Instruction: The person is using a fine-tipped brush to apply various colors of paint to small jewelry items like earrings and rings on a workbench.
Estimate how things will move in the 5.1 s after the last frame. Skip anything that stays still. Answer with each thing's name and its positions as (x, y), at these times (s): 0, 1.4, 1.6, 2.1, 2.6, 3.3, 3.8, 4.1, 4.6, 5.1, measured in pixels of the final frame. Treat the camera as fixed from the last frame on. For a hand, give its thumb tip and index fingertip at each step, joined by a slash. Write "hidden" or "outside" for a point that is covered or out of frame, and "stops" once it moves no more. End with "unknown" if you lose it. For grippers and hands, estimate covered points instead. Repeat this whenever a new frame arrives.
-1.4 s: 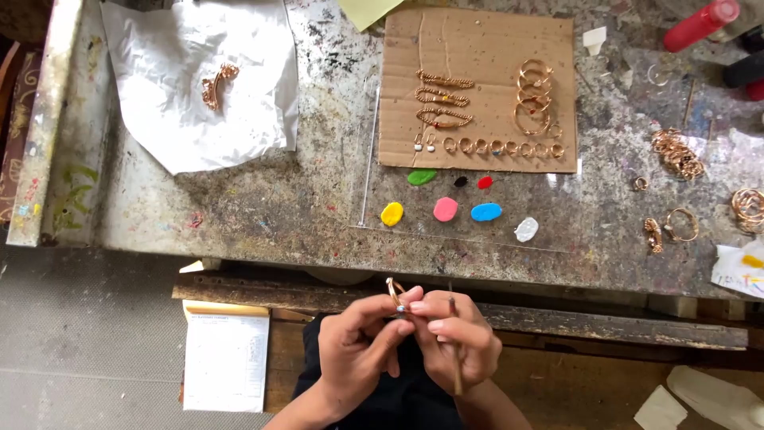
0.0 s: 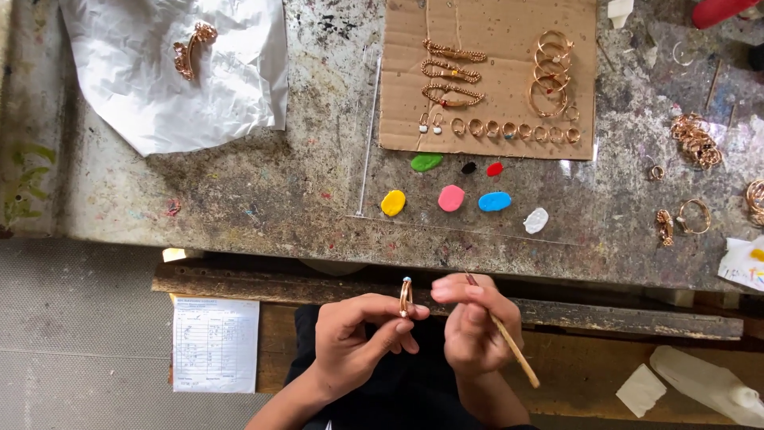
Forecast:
small gold bangle with blue beads: (406, 297) (389, 257) stops
fine-tipped wooden brush: (501, 328) (552, 240) (579, 269) (471, 276) (462, 281) stops
left hand: (409, 322)/(410, 314) (390, 278)/(393, 271) (391, 274)/(396, 267) (391, 278)/(390, 270) stops
right hand: (478, 311)/(475, 292) (526, 216)/(535, 221) (540, 238)/(556, 245) (427, 267)/(437, 266) (419, 270)/(428, 269) stops

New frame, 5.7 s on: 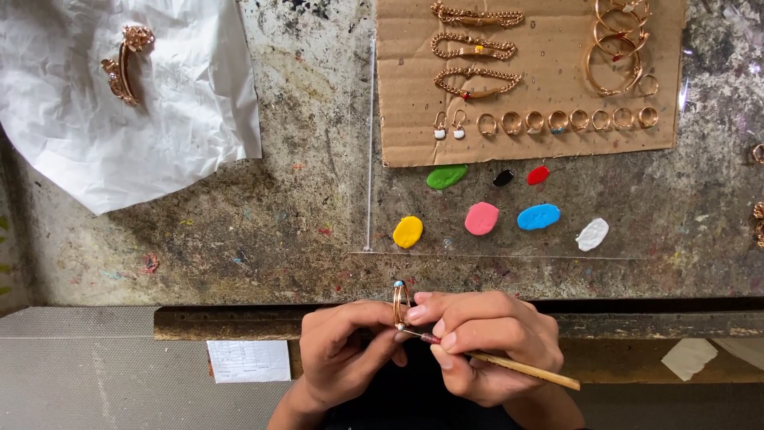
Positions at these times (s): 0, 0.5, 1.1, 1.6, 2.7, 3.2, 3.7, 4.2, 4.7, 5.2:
small gold bangle with blue beads: (400, 305) (401, 304) (400, 306) (374, 325) (440, 360) (416, 339) (402, 313) (401, 310) (395, 307) (395, 306)
fine-tipped wooden brush: (494, 358) (495, 357) (496, 359) (468, 359) (523, 387) (604, 365) (617, 268) (638, 337) (499, 354) (492, 351)
left hand: (404, 330)/(402, 319) (405, 331)/(403, 320) (405, 330)/(403, 323) (396, 341)/(389, 339) (429, 385)/(444, 367) (411, 363)/(419, 358) (392, 333)/(400, 325) (395, 331)/(404, 321) (390, 327)/(397, 317) (389, 327)/(397, 317)
right hand: (439, 342)/(448, 340) (439, 340)/(450, 338) (442, 342)/(450, 340) (428, 352)/(431, 356) (488, 364)/(484, 371) (561, 304)/(563, 280) (570, 243)/(588, 245) (577, 319)/(595, 310) (439, 339)/(452, 337) (435, 334)/(444, 333)

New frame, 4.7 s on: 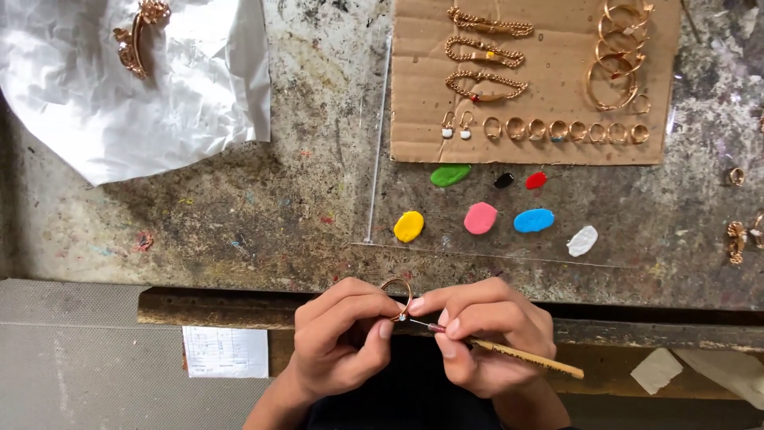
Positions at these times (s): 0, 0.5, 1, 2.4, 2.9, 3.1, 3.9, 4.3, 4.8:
fine-tipped wooden brush: (497, 346) (490, 343) (492, 342) (490, 344) (490, 344) (489, 345) (476, 357) (478, 354) (485, 348)

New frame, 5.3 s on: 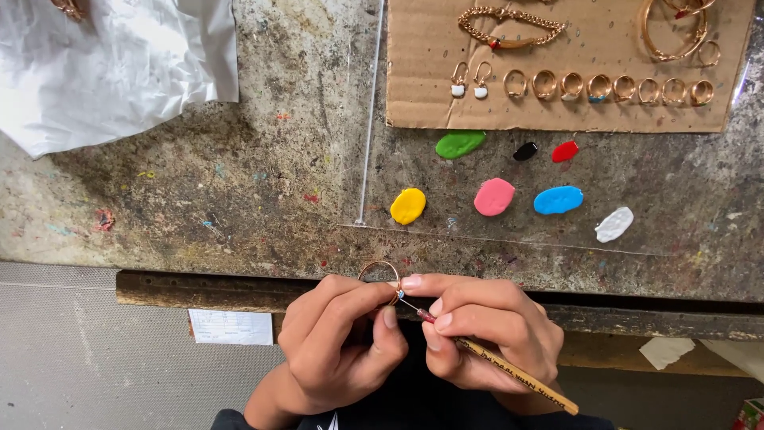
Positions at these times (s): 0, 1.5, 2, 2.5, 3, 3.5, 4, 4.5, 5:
fine-tipped wooden brush: (489, 355) (546, 370) (644, 297) (634, 285) (585, 371) (488, 355) (482, 353) stops
left hand: (390, 306)/(388, 288) (374, 317)/(386, 303) (381, 314)/(387, 305) (379, 310)/(387, 297) (379, 307)/(387, 299) (374, 305)/(380, 293) stops
right hand: (430, 320)/(442, 320) (500, 337)/(508, 328) (599, 252)/(613, 265) (590, 237)/(601, 249) (529, 379)/(521, 328) (422, 319)/(436, 322) stops

